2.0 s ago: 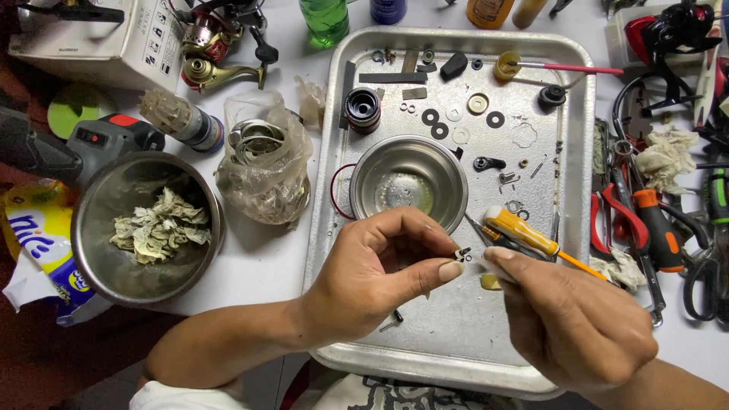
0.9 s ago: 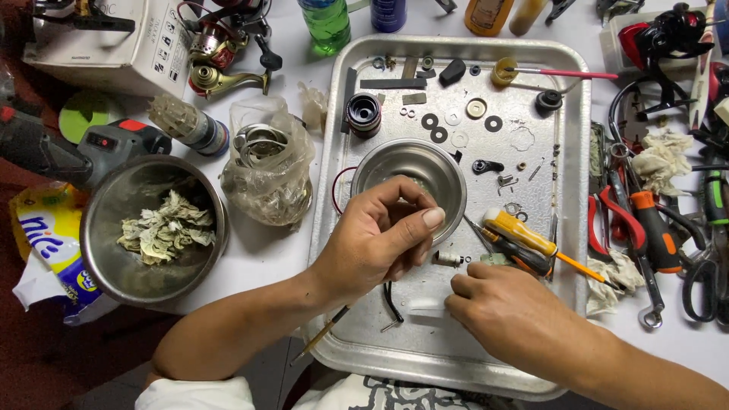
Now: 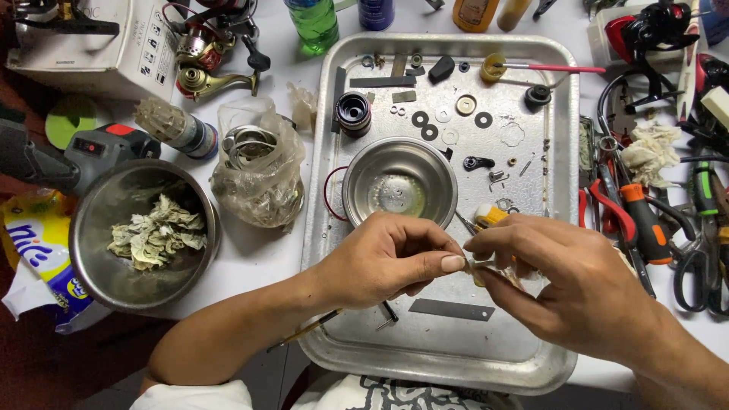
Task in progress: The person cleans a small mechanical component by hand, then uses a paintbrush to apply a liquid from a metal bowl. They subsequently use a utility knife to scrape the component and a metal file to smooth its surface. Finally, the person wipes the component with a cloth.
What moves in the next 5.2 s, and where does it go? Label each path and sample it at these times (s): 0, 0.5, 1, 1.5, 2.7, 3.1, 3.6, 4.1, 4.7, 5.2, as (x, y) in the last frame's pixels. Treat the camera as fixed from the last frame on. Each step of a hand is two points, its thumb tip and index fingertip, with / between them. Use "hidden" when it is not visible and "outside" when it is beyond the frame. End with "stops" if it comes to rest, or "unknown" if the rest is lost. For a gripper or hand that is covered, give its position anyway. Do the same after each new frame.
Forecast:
small metal bushing: (468, 260) (463, 254) (463, 257) (463, 261) (458, 259) (458, 262) (459, 264) (465, 241) hidden hidden
long wooden paintbrush: (327, 318) (323, 321) (327, 322) (332, 324) (345, 335) (345, 336) (344, 337) (333, 319) (447, 176) (576, 129)
left hand: (458, 263)/(464, 268) (455, 258)/(472, 263) (461, 263)/(465, 274) (458, 261)/(460, 276) (452, 258)/(455, 280) (454, 267)/(454, 283) (455, 269)/(449, 281) (407, 175)/(428, 210) (351, 46)/(449, 64) (431, 273)/(442, 164)
right hand: (475, 273)/(475, 253) (467, 268)/(472, 252) (477, 266)/(468, 255) (474, 263)/(471, 253) (470, 271)/(467, 252) (470, 271)/(465, 257) (471, 272)/(464, 260) (471, 249)/(472, 239) (463, 278)/(459, 271) (564, 176)/(580, 154)

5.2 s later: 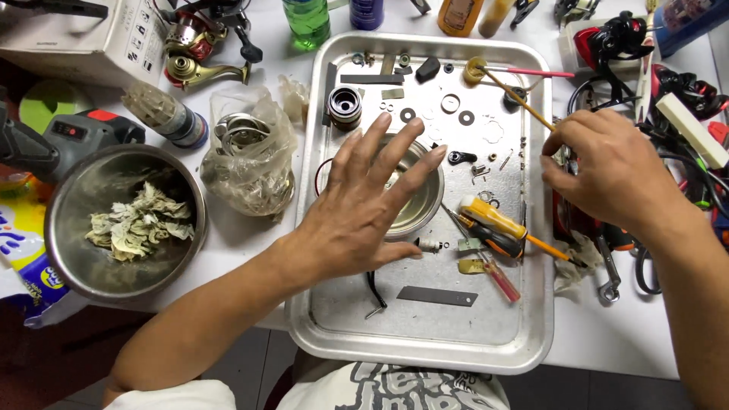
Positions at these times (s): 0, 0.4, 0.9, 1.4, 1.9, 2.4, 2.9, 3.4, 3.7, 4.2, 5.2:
long wooden paintbrush: (549, 126) (532, 130) (525, 140) (539, 146) (546, 148) stops
small sandpaper strip: (469, 244) (469, 244) (469, 244) (474, 242) (478, 241) (437, 250) (431, 243) (425, 244) stops
small white and metal cylindrical part: (429, 245) (429, 245) hidden hidden hidden (429, 238) (418, 223) stops
left hand: (421, 256)/(434, 147) (408, 228)/(411, 132) (438, 249)/(437, 254) (481, 256)/(469, 263) (442, 257)/(456, 257) (421, 267)/(428, 255) (407, 301)/(429, 250) (402, 304)/(425, 253) (401, 307)/(425, 253) stops
right hand: (541, 165)/(554, 146) (526, 166)/(539, 142) (526, 163)/(537, 146) (515, 188)/(527, 182) (488, 238)/(497, 226) (451, 259)/(457, 253) (438, 247)/(447, 243) (440, 252)/(437, 239) (450, 279)/(435, 258) stops

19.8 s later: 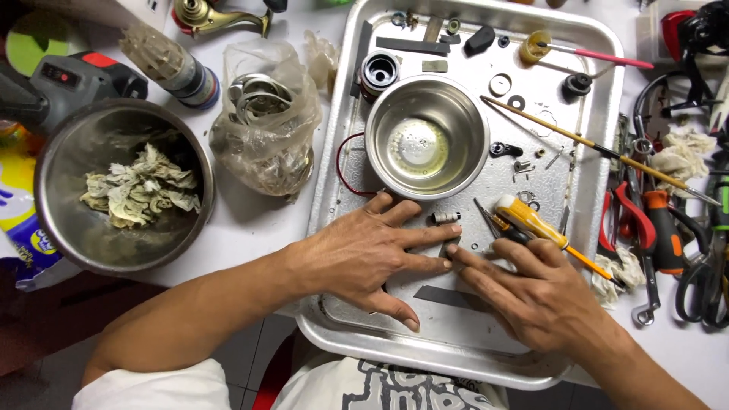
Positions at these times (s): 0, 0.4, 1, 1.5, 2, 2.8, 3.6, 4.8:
small metal bushing: hidden hidden hidden (459, 246) (449, 243) (479, 251) (493, 267) hidden
left hand: (414, 332)/(454, 260) (415, 330)/(455, 259) (416, 331)/(454, 261) (416, 331)/(451, 262) (415, 331)/(445, 264) (457, 303)/(443, 261) (504, 268)/(484, 249) (435, 156)/(432, 150)
right hand: (490, 293)/(463, 264) (485, 294)/(459, 267) (488, 294)/(460, 265) (462, 255)/(470, 243) (456, 256)/(466, 243) (489, 253)/(484, 252) (507, 280)/(494, 265) (516, 228)/(513, 208)

